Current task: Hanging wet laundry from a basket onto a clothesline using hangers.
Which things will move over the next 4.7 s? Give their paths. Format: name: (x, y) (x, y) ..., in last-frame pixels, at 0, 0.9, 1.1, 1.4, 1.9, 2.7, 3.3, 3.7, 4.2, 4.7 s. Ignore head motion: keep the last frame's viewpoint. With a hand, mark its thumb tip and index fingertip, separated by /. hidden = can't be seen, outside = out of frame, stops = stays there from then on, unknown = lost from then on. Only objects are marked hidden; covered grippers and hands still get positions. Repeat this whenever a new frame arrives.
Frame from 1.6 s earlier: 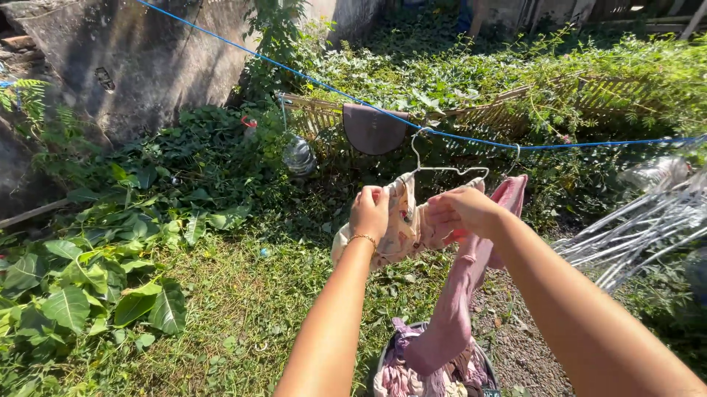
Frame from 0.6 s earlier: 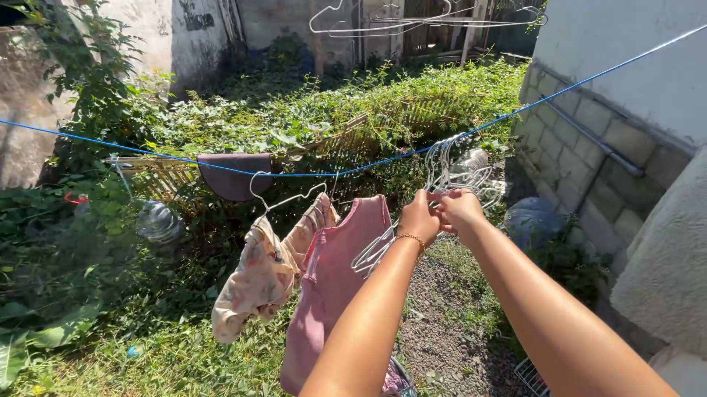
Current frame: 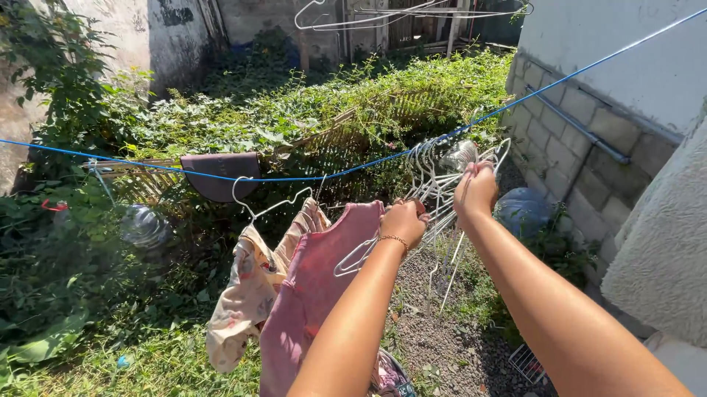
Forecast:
white wire hanger: (473, 215) (454, 345) (398, 377) outside outside outside outside outside outside hidden
left hand: (427, 213)/(419, 212) (428, 366)/(412, 351) (379, 390)/(385, 385) outside outside outside outside outside outside outside
right hand: (471, 169)/(467, 177) (447, 367)/(440, 369) outside unknown

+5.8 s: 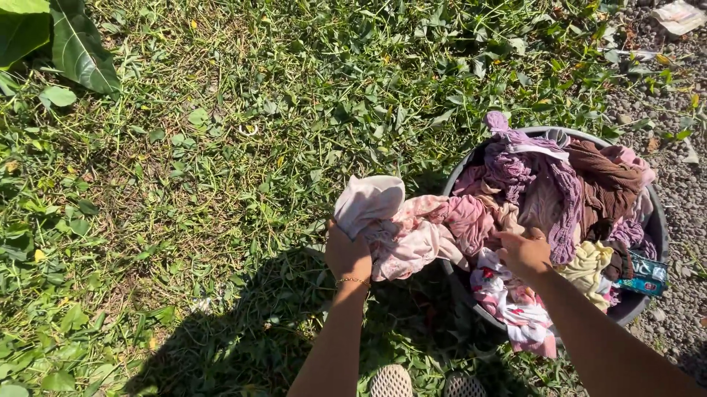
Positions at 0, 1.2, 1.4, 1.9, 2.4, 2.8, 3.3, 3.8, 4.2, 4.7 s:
pale pink floral garment: (392, 226) (452, 263) (468, 230) (365, 68) hidden hidden hidden hidden hidden hidden
beige garment with cartoon print: (528, 218) (657, 227) outside outside hidden hidden hidden hidden hidden hidden
left hand: (360, 227)/(338, 216) (421, 223)/(394, 193) (422, 184)/(400, 154) outside unknown
right hand: (496, 252)/(496, 234) outside/(684, 225) outside outside outside unknown

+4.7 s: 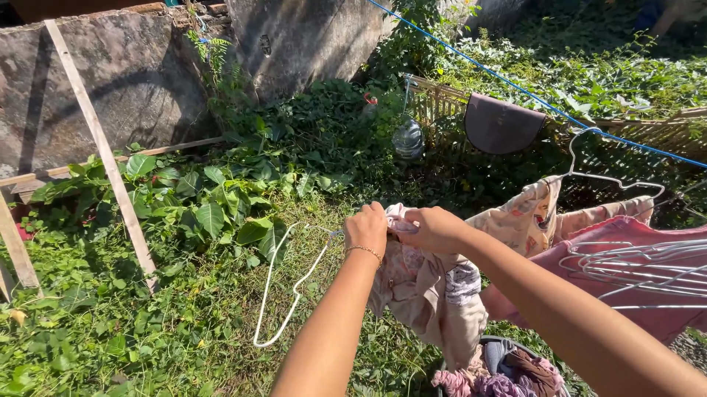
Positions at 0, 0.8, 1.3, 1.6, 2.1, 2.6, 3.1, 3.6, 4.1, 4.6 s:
white wire hanger: (289, 281) (273, 279) (330, 241) (344, 245) (336, 321) (233, 297) (347, 281) (428, 224) (415, 222) (403, 250)
pale pink floral garment: (403, 270) (397, 279) (399, 263) (396, 264) (379, 263) (397, 252) (391, 279) (380, 300) (375, 299) (388, 298)
beige garment with cartoon print: (461, 300) (466, 290) (449, 297) (457, 309) (434, 336) (471, 276) (428, 300) (416, 298) (416, 292) (426, 295)
left hand: (378, 225)/(373, 215) (389, 230)/(379, 230) (403, 206)/(391, 204) (389, 192)/(381, 194) (372, 162)/(364, 172) (336, 212)/(332, 212) (362, 183)/(374, 192) (389, 174)/(405, 184) (372, 207)/(378, 202) (367, 292)/(370, 286)
right hand: (402, 241)/(408, 228) (420, 232)/(433, 217) (426, 231)/(437, 218) (441, 253)/(461, 242) (398, 280)/(410, 247) (468, 197)/(459, 194) (429, 213)/(416, 223) (413, 216)/(403, 225) stops

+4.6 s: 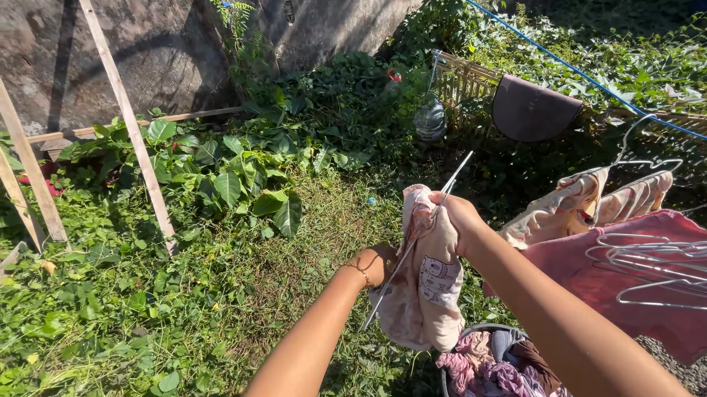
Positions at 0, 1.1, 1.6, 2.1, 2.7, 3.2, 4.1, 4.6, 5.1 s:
white wire hanger: (420, 234) (423, 256) (415, 243) (409, 253) (416, 230) (439, 206) (408, 203) (410, 195) (459, 211)
pale pink floral garment: (400, 281) (377, 272) (375, 321) (368, 308) (375, 300) (362, 306) (359, 315) (362, 311) (365, 326)
beige garment with cartoon print: (440, 281) (463, 289) (431, 292) (444, 297) (432, 273) (413, 271) (396, 271) (443, 259) (446, 226)
left hand: (378, 273)/(381, 268) (336, 210)/(331, 216) (352, 250)/(346, 249) (361, 223)/(350, 219) (355, 288)/(360, 285) (414, 233)/(411, 232) (412, 204)/(409, 216) (396, 208)/(397, 214) (447, 229)/(449, 233)
right hand: (433, 195)/(423, 205) (433, 215)/(430, 227) (425, 206)/(414, 207) (424, 212)/(404, 209) (447, 195)/(433, 188) (439, 183)/(426, 193) (387, 279)/(407, 217) (480, 223)/(449, 215) (442, 202)/(424, 203)

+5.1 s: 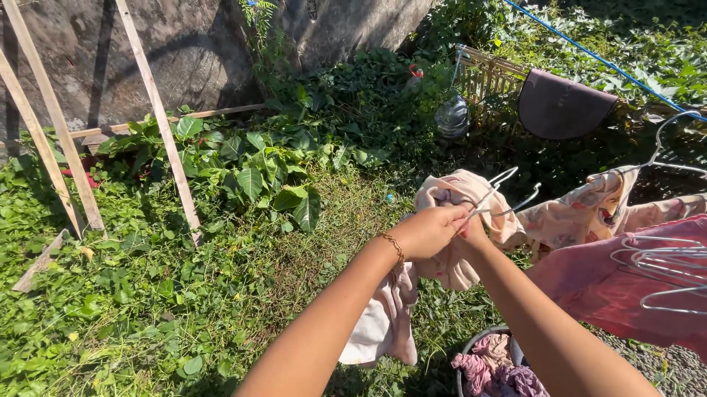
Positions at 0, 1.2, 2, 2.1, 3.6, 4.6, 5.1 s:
white wire hanger: (477, 204) (438, 197) (438, 195) (438, 195) (429, 209) (369, 239) (389, 261)
pale pink floral garment: (378, 314) (373, 303) (369, 301) (371, 301) (364, 310) (385, 350) (389, 342)
beige garment with cartoon print: (464, 221) (435, 248) (447, 231) (448, 230) (455, 247) (365, 229) (406, 254)
left hand: (463, 222)/(466, 226) (414, 200)/(413, 213) (420, 201)/(422, 214) (421, 203)/(423, 216) (411, 210)/(416, 217) (379, 233)/(381, 247) (388, 262)/(389, 272)
right hand: (461, 195)/(442, 196) (450, 229)/(459, 226) (420, 245)/(431, 232) (422, 239)/(432, 229) (414, 223)/(398, 241) (462, 255)/(442, 266) (511, 312)/(495, 323)

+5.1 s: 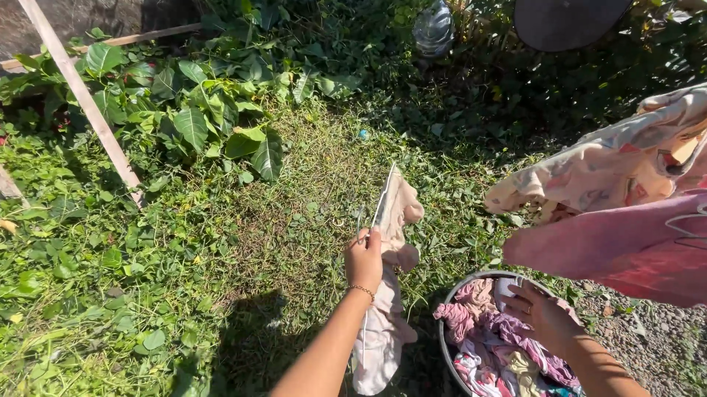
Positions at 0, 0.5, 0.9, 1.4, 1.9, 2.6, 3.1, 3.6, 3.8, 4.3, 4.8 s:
white wire hanger: (376, 226) (393, 231) (400, 231) (406, 246) (403, 267) (382, 259) (355, 252) (344, 259) (338, 260) (328, 228) (348, 197)
pale pink floral garment: (381, 331) (384, 309) (393, 302) (396, 311) (394, 336) (376, 341) (341, 338) (330, 329) (315, 321) (300, 301) (313, 297)
beige garment with cartoon print: (398, 215) (398, 211) (410, 225) (417, 239) (416, 252) (393, 236) (376, 230) (371, 240) (375, 248) (345, 268) (379, 266)
small pale yellow cloth: (525, 371) (525, 371) (525, 371) (503, 366) (515, 376) (413, 282) (383, 270) (422, 228) (418, 199) (375, 234) (398, 209)
left hand: (375, 228)/(376, 239) (398, 230)/(400, 238) (402, 236)/(401, 244) (406, 251)/(405, 259) (405, 267)/(404, 274) (411, 281)/(395, 269) (379, 270)/(371, 260) (360, 273)/(361, 268) (344, 268)/(345, 270) (342, 231)/(335, 246) (358, 202)/(353, 217)
right hand: (532, 276)/(507, 286) (514, 317)/(503, 324) (502, 357)/(501, 361) (495, 371)/(506, 365) (539, 379)/(539, 384) (425, 289)/(421, 276) (403, 274)/(405, 266) (485, 211)/(472, 206) (454, 184)/(446, 185) (376, 282)/(378, 254) (382, 199)/(392, 192)

